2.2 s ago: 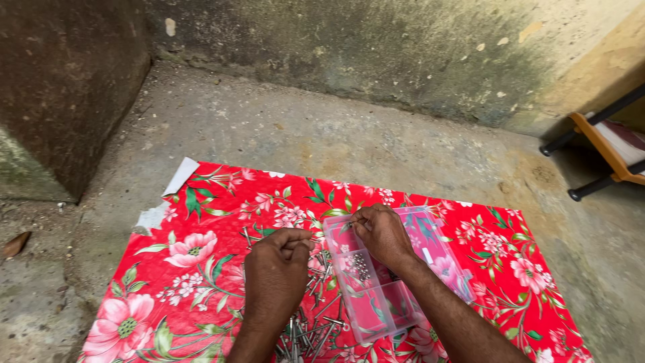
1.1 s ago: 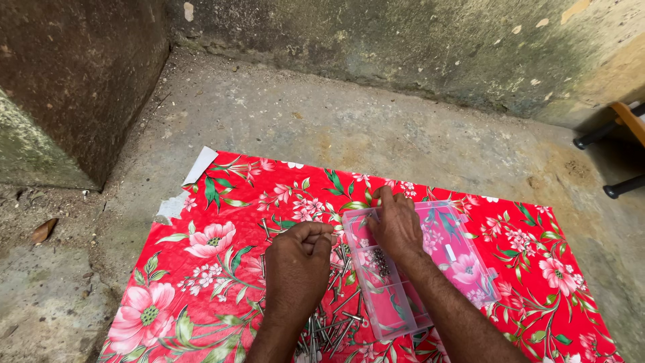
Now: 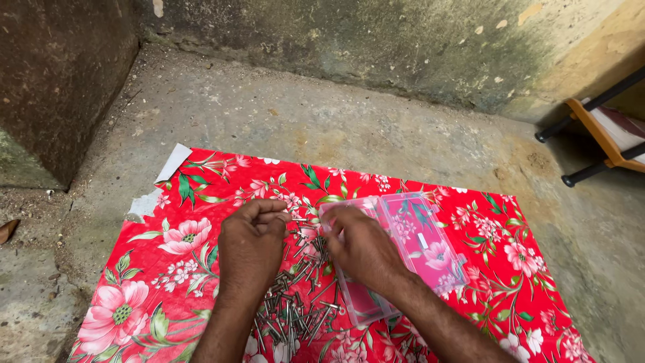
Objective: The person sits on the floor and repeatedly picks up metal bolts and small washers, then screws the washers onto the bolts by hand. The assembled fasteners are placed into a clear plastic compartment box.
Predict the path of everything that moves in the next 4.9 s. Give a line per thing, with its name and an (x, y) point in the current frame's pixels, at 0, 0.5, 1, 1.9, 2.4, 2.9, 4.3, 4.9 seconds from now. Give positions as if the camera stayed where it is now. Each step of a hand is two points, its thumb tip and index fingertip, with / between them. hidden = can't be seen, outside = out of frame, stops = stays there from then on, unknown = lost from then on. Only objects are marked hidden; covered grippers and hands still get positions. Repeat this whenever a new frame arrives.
left hand: (279, 218)/(283, 207) (299, 224)/(283, 241) (299, 232)/(293, 244) (303, 236)/(300, 243) (298, 241)/(295, 244) (326, 259)/(333, 218) (332, 247)/(337, 221) (334, 248)/(332, 221)
right hand: (330, 236)/(329, 222) (331, 303)/(331, 299) (306, 320)/(306, 307) (308, 313)/(311, 306) (310, 293)/(311, 290) (335, 240)/(328, 243) (342, 238)/(332, 240) (343, 233)/(329, 226)

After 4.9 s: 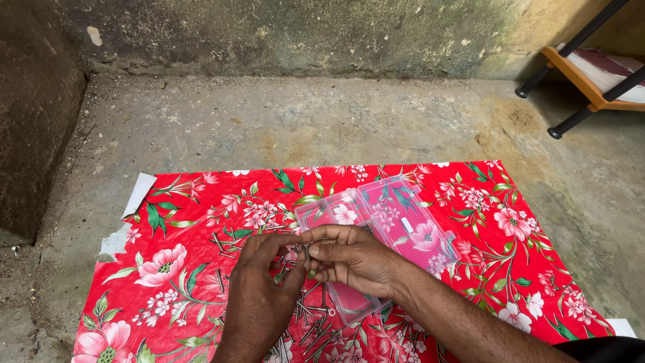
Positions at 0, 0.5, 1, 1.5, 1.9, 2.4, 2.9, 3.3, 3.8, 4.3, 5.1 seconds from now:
short metal bolt: (306, 252) (303, 254) (302, 255) (303, 256) (301, 251) (301, 252) (301, 250) (300, 253) (315, 229) (330, 212) (319, 210)
small metal washer: (303, 247) (300, 246) (300, 249) (301, 249) (301, 248) (296, 252) (295, 250) (299, 253) (312, 230) (325, 213) (314, 211)
left hand: (303, 266)/(297, 237) (302, 263)/(299, 241) (305, 271)/(300, 240) (305, 271)/(300, 239) (289, 260)/(294, 240) (294, 261)/(290, 243) (296, 260)/(292, 242) (297, 263)/(295, 242) (288, 261)/(282, 247) (282, 255)/(281, 252) (280, 256)/(281, 252)
right hand: (314, 247)/(300, 240) (313, 250)/(300, 254) (314, 254)/(303, 258) (314, 255)/(303, 259) (307, 258)/(307, 253) (304, 259)/(306, 250) (306, 258)/(304, 248) (303, 261)/(301, 250) (327, 233)/(321, 226) (333, 214)/(334, 207) (311, 219)/(318, 197)

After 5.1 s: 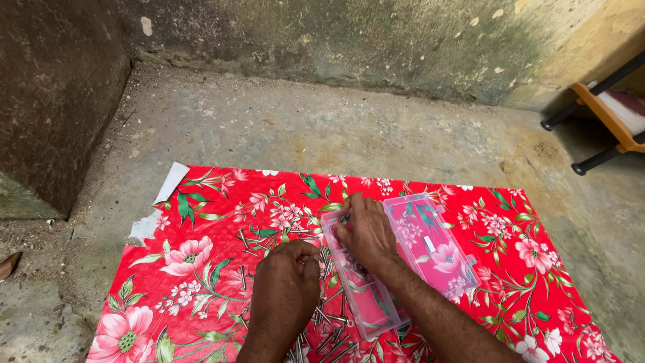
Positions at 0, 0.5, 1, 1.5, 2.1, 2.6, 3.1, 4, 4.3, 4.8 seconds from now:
left hand: (313, 260)/(313, 256) (313, 260)/(313, 258) (308, 260)/(310, 253) (304, 264)/(306, 257) (277, 306)/(263, 273) outside/(283, 311) (293, 359)/(272, 309) (283, 326)/(277, 320) (287, 330)/(277, 320) (306, 297)/(292, 292)
right hand: (338, 226)/(349, 206) (340, 226)/(353, 201) (350, 231)/(355, 203) (385, 308)/(380, 279) outside/(347, 337) outside/(327, 352) outside/(311, 344) outside/(307, 341) (332, 361)/(315, 338) (328, 358)/(309, 322)

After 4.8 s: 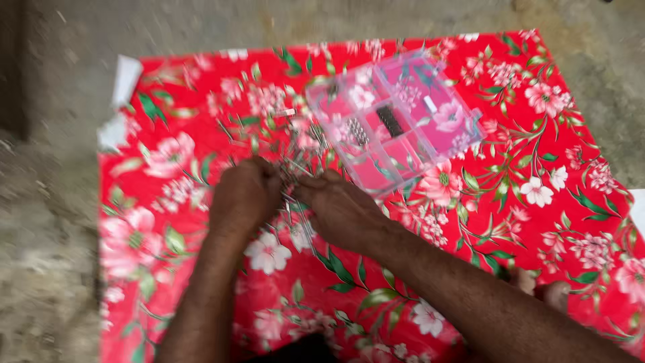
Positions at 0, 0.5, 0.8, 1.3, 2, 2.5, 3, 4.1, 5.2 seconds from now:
left hand: (279, 175)/(267, 176) (244, 170)/(230, 190) (253, 162)/(240, 179) (257, 170)/(247, 184) (269, 171)/(260, 174) (248, 176)/(248, 180) (247, 179)/(259, 178) (268, 176)/(276, 175) (302, 181)/(305, 173)
right hand: (314, 221)/(289, 197) (302, 251)/(295, 237) (298, 247)/(289, 233) (311, 239)/(299, 215) (314, 231)/(302, 214) (305, 222)/(296, 203) (289, 204)/(284, 191) (292, 202)/(293, 197) (307, 189)/(299, 177)

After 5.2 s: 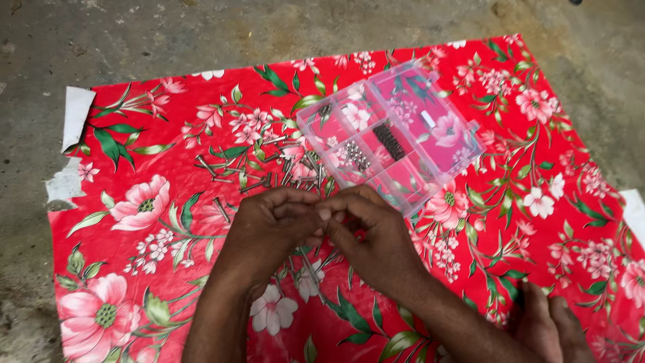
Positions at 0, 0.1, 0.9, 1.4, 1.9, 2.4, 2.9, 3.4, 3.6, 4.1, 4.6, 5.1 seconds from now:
left hand: (324, 215)/(323, 203) (323, 211)/(322, 199) (316, 205)/(315, 176) (323, 210)/(322, 177) (322, 204)/(317, 178) (324, 200)/(321, 183) (326, 199)/(327, 176) (326, 200)/(326, 182) (323, 199)/(326, 178) (317, 191)/(326, 175) (312, 191)/(318, 177) (315, 201)/(317, 184)
right hand: (329, 225)/(320, 209) (329, 221)/(324, 207) (332, 192)/(341, 159) (332, 190)/(330, 172) (328, 194)/(317, 195) (328, 200)/(325, 189) (328, 199)/(320, 192) (325, 202)/(326, 195) (326, 199)/(323, 194) (325, 199)/(320, 197) (327, 196)/(330, 190) (330, 193)/(331, 181)

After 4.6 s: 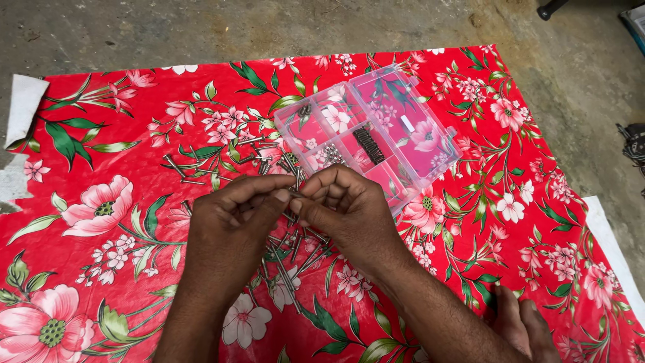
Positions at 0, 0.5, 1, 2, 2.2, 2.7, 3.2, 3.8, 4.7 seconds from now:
clear plastic compartment box: (366, 148) (366, 148) (366, 148) (366, 148) (366, 148) (366, 148) (366, 148) (366, 156) (376, 182)
short metal bolt: (295, 194) (287, 193) (279, 197) (282, 105) (282, 99) (294, 105) stops
small metal washer: (292, 192) (292, 191) (287, 197) (296, 115) (295, 111) hidden hidden hidden hidden
left hand: (282, 198)/(289, 183) (286, 209)/(288, 190) (286, 211)/(284, 191) (274, 196)/(280, 189) (274, 196)/(280, 190) (275, 195)/(279, 191) (265, 195)/(269, 190) (257, 193)/(262, 189) (229, 185)/(233, 177)
right hand: (298, 204)/(302, 197) (302, 200)/(302, 188) (295, 203)/(289, 188) (301, 123)/(298, 109) (299, 124)/(302, 102) (289, 119)/(300, 88) (370, 115)/(387, 114) (369, 198)/(380, 202) (361, 223)/(373, 230)

